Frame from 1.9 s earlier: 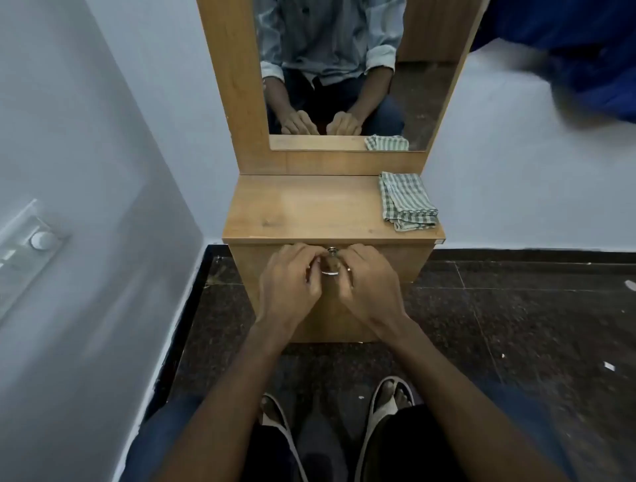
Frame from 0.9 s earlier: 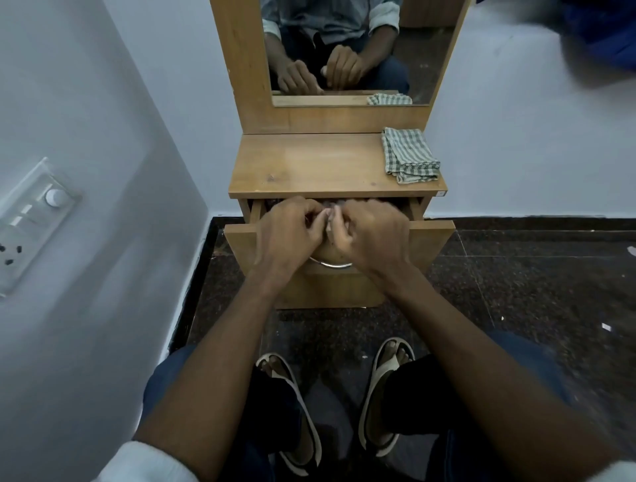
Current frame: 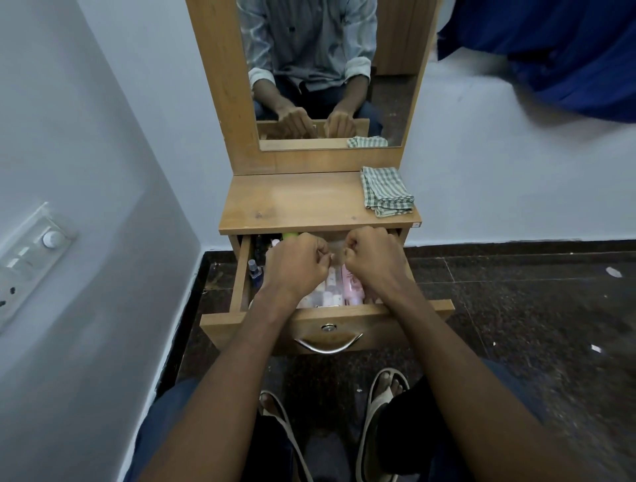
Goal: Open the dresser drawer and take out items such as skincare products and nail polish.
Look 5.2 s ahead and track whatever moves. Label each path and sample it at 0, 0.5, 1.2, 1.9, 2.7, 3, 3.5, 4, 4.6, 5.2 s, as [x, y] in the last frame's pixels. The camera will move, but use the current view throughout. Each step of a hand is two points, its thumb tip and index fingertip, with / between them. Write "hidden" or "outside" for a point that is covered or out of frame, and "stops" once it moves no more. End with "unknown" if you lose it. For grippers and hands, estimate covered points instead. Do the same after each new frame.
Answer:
wooden drawer with metal handle: [327, 295] [327, 300] [328, 315] stops
large pink Vaseline tube: hidden hidden [383, 303] [381, 299] [361, 277] [354, 256] [344, 210] [342, 194] stops
clear box of artificial nails: [324, 292] [324, 292] [324, 292] [324, 292] [324, 292] [324, 292] [324, 292] [324, 292] [324, 292] [320, 310]
small pink cream tube: [353, 287] [353, 287] [353, 287] [353, 287] [353, 287] [353, 287] [353, 287] [353, 287] [353, 287] [358, 306]
left hand: [327, 255]/[326, 262] [322, 305]/[318, 307] [323, 312]/[327, 315] [364, 280]/[359, 272] [339, 249]/[342, 259] [325, 216]/[331, 234] [362, 240]/[345, 200] [337, 211]/[347, 192] [324, 212]/[326, 213] [328, 296]/[323, 287]
right hand: [351, 251]/[349, 255] [357, 287]/[352, 296] [368, 264]/[358, 269] [372, 265]/[380, 267] [353, 245]/[364, 257] [342, 230]/[341, 237] [353, 203]/[352, 189] [336, 202]/[342, 174] [362, 213]/[371, 223] [343, 301]/[349, 283]

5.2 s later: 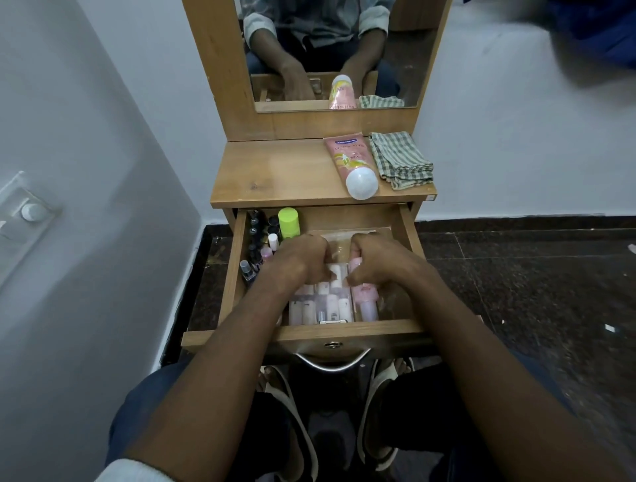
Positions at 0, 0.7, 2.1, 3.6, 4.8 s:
clear box of artificial nails: [320, 295] [313, 266] [268, 159] [247, 155] [247, 150]
small pink cream tube: [364, 289] [353, 250] [302, 158] [294, 143] [292, 110]
left hand: [331, 275]/[326, 265] [318, 219]/[320, 232] [285, 186]/[262, 154] [245, 177]/[240, 154] [283, 167]/[285, 150]
right hand: [347, 281]/[354, 261] [334, 218]/[335, 220] [282, 177]/[295, 150] [290, 124]/[282, 122] [293, 133]/[303, 126]

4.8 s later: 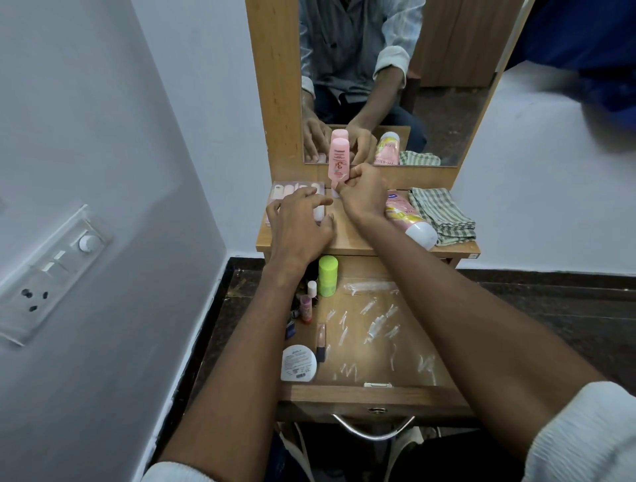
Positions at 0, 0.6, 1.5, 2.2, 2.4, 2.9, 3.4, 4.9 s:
round white cream jar: [298, 364] [298, 364] [298, 368] [300, 366] [325, 319] [348, 227] [350, 209] [354, 204]
left hand: [328, 216]/[330, 200] [322, 235]/[332, 232] [342, 270]/[348, 270] [339, 264]/[347, 263] [327, 252]/[334, 248] [317, 221]/[323, 218] [317, 221]/[323, 218] [311, 237]/[321, 230]
right hand: [337, 184]/[347, 178] [347, 247]/[341, 246] [307, 375]/[309, 349] [309, 367]/[311, 354] [334, 315]/[336, 306] [354, 223]/[363, 217] [361, 216]/[358, 215] [333, 275]/[329, 257]

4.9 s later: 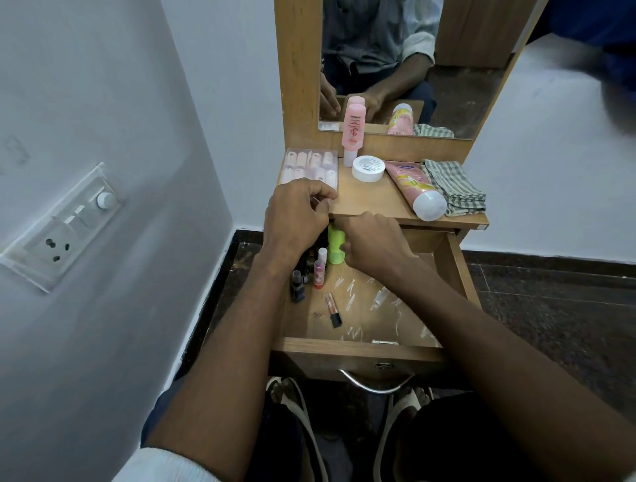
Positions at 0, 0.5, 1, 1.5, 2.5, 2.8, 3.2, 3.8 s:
lime green bottle: [336, 244] [337, 246] [358, 221] [363, 180] [352, 160] stops
dark nail polish with white cap: [322, 258] [322, 258] [322, 258] [322, 258] [322, 258] [322, 258] [323, 264] [333, 240]
left hand: [325, 201]/[334, 194] [324, 200]/[336, 193] [323, 194]/[334, 189] [323, 193]/[333, 187] [319, 197]/[333, 185] [319, 196]/[331, 187] [316, 211]/[320, 204] [296, 244]/[301, 242]
right hand: [344, 240]/[340, 223] [336, 242]/[341, 224] [360, 214]/[364, 197] [364, 168]/[369, 157] [344, 235]/[328, 235] [337, 253]/[320, 255] [333, 264]/[329, 266] [337, 240]/[333, 236]

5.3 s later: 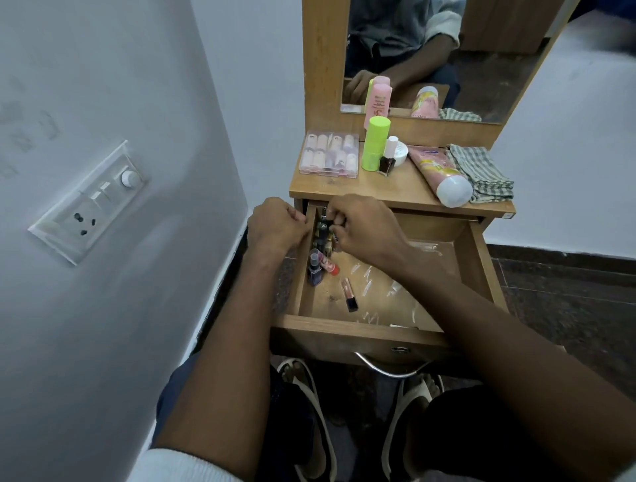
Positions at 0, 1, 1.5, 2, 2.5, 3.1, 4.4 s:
beige nail polish with tall black cap: [329, 231] [379, 173] [399, 157] [418, 151] [422, 145] stops
brown nail polish with black cap: hidden hidden hidden hidden hidden [340, 240] [359, 233]
left hand: [307, 222]/[306, 223] [308, 222]/[312, 220] [381, 180]/[380, 163] [373, 180]/[378, 166] [362, 177]/[368, 164] [326, 220]/[332, 217] [323, 274]/[329, 256]
right hand: [336, 230]/[331, 221] [393, 164]/[384, 152] [392, 164]/[398, 146] [413, 169]/[418, 145] [409, 165]/[416, 138] [349, 257]/[338, 243] [357, 240]/[356, 221]

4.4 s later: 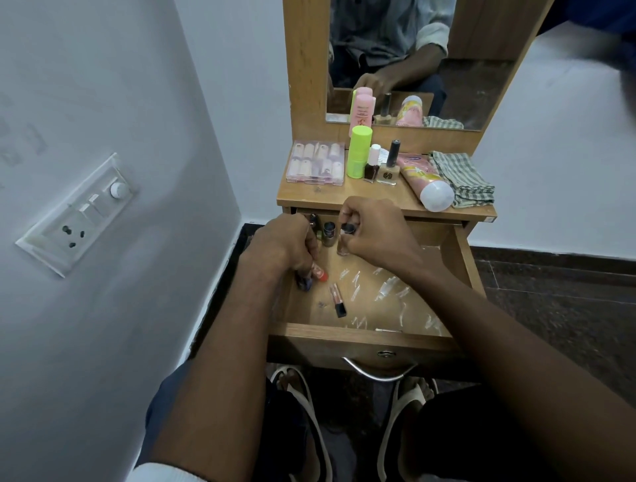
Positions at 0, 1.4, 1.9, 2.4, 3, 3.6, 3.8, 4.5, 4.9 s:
brown nail polish with black cap: [346, 240] [376, 180] [372, 173] stops
small purple spray bottle: [304, 278] [352, 172] [358, 168] stops
dark nail polish with blue-white label: hidden hidden hidden [306, 262] [305, 266] [324, 250] [337, 224] [373, 182] [371, 178]
pink lip balm with red cap: [318, 272] [318, 272] [318, 272] [318, 272] [321, 262] [357, 237] [373, 217] [400, 175] [402, 171]
left hand: [311, 280]/[316, 263] [363, 181]/[354, 156] [361, 184]/[356, 162] [331, 208]/[339, 202] [309, 256]/[316, 247] [329, 242]/[326, 233] [340, 214]/[341, 201] [379, 180]/[371, 159] [382, 193]/[364, 166]
right hand: [344, 246]/[342, 228] [376, 185]/[378, 165] [373, 187]/[376, 152] [358, 207]/[352, 204] [323, 265]/[327, 260] [355, 244]/[352, 233] [373, 224]/[369, 210] [387, 184]/[392, 172] [395, 182]/[396, 168]

